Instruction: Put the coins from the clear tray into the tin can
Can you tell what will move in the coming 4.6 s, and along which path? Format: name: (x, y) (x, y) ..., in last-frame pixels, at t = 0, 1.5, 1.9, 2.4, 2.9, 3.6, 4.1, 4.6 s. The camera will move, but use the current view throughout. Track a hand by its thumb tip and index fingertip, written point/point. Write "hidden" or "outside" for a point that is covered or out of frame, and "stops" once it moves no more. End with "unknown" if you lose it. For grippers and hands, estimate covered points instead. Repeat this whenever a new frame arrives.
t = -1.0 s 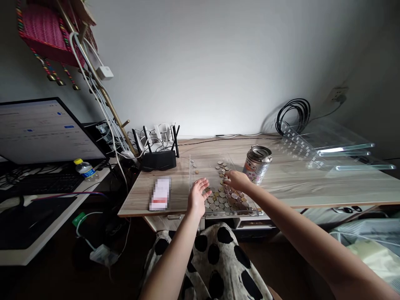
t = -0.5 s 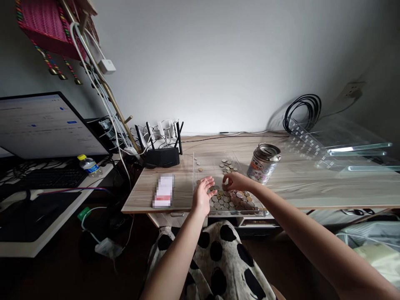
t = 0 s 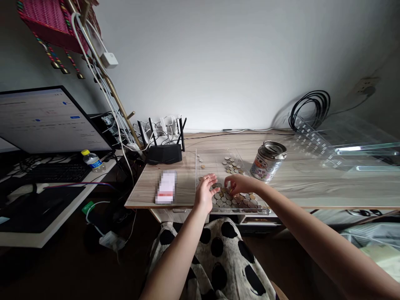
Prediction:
small silver coin: hidden (241, 162) (275, 146) hidden hidden hidden hidden hidden
brass-toned coin: hidden (212, 186) (213, 187) (214, 186) (215, 186) (232, 180) (236, 179) (239, 181)
left hand: (209, 178)/(213, 175) (211, 180)/(219, 180) (212, 180)/(222, 179) (213, 180)/(223, 179) (217, 181)/(222, 178) stops
right hand: (233, 194)/(226, 188) (241, 160)/(239, 159) (277, 146)/(276, 146) (247, 167)/(243, 164) (220, 188)/(216, 185) (237, 182)/(233, 184) (241, 182)/(237, 183) (243, 182)/(240, 182)

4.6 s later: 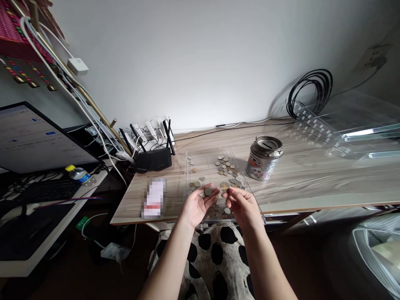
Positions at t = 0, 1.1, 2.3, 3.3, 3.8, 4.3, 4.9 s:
brass-toned coin: (225, 189) (261, 155) hidden hidden hidden hidden hidden
large silver coin: (208, 192) (205, 193) (263, 141) hidden hidden hidden hidden
left hand: (205, 189)/(212, 185) (201, 190)/(207, 186) (199, 190)/(205, 186) (202, 190)/(208, 187) (183, 204)/(188, 199) (199, 211)/(197, 209) (197, 215)/(198, 212)
right hand: (230, 190)/(226, 191) (262, 159)/(261, 155) (263, 141)/(263, 141) (267, 142)/(267, 142) (206, 209)/(202, 197) (210, 211)/(204, 204) (214, 205)/(210, 202)

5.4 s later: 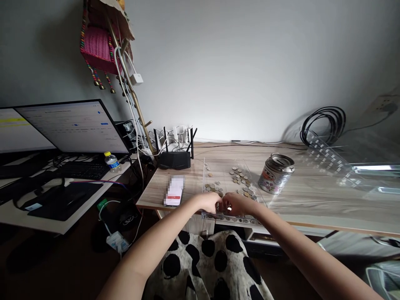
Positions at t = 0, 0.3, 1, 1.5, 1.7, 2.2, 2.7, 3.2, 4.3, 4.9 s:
handful of coins: hidden hidden hidden hidden (214, 185) (224, 196) (225, 195) (226, 194) (228, 197) (225, 194)
left hand: (215, 213)/(219, 213) (217, 212)/(221, 214) (213, 213)/(217, 215) (224, 200)/(227, 196) (214, 183)/(215, 180) (223, 188)/(224, 190) (223, 188)/(227, 188) (227, 191)/(228, 187) (230, 189)/(233, 191) (225, 188)/(225, 185)
right hand: (230, 214)/(225, 212) (238, 204)/(233, 201) (251, 211)/(241, 203) (252, 215)/(239, 210) (249, 215)/(239, 210) (247, 214)/(238, 210) (236, 198)/(236, 198) (256, 166)/(256, 163) (267, 166)/(267, 167) (230, 196)/(224, 193)

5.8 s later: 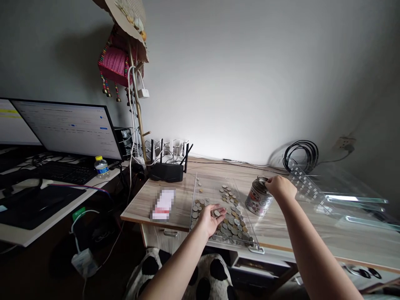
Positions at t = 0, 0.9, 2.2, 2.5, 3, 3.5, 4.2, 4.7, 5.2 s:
left hand: (214, 205)/(219, 205) (217, 207)/(221, 205) (210, 200)/(217, 201) (218, 206)/(220, 204) (215, 206)/(216, 202) (216, 200)/(222, 202) (226, 171)/(228, 173) (224, 177)/(223, 177) (222, 175)/(220, 174)
right hand: (269, 183)/(269, 184) (265, 180)/(266, 178) (217, 217)/(212, 213) (225, 208)/(221, 207) (265, 181)/(266, 180) (222, 212)/(216, 211) (225, 173)/(222, 175) (271, 181)/(272, 181) (267, 183)/(267, 184)

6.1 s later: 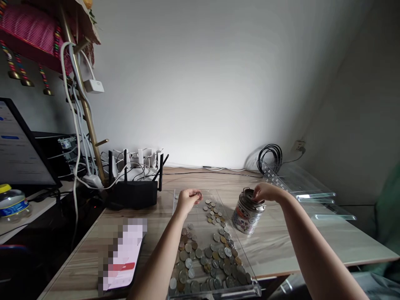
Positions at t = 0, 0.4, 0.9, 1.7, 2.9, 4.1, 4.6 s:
printed tin can: (248, 212) (248, 212) (237, 200) stops
left hand: (203, 194)/(202, 192) (201, 194)/(201, 192) (200, 194)/(200, 193) (200, 196)/(200, 194) (200, 230)/(198, 214) (203, 221)/(202, 217) (207, 198)/(212, 212)
right hand: (254, 199)/(256, 201) (249, 194)/(252, 188) (237, 200)/(250, 186) (241, 179)/(241, 180) (223, 233)/(216, 225) (224, 247)/(216, 251) (207, 216)/(204, 217)

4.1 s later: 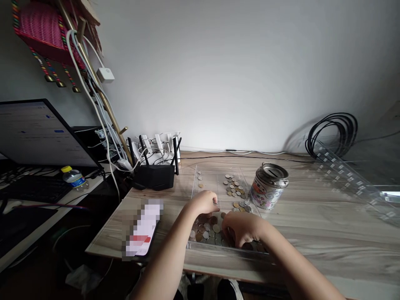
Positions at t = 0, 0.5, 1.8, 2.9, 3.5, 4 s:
small stack of coins: hidden hidden (207, 190) (200, 184) (205, 186) (208, 187)
left hand: (219, 210)/(218, 205) (223, 186)/(230, 202) (211, 182)/(215, 184) (199, 178)/(200, 177) (205, 181)/(207, 179) (209, 182)/(210, 181)
right hand: (242, 244)/(231, 246) (221, 206)/(218, 206) (225, 215)/(227, 213) (197, 238)/(195, 235) (207, 183)/(208, 183) (260, 161)/(265, 162)

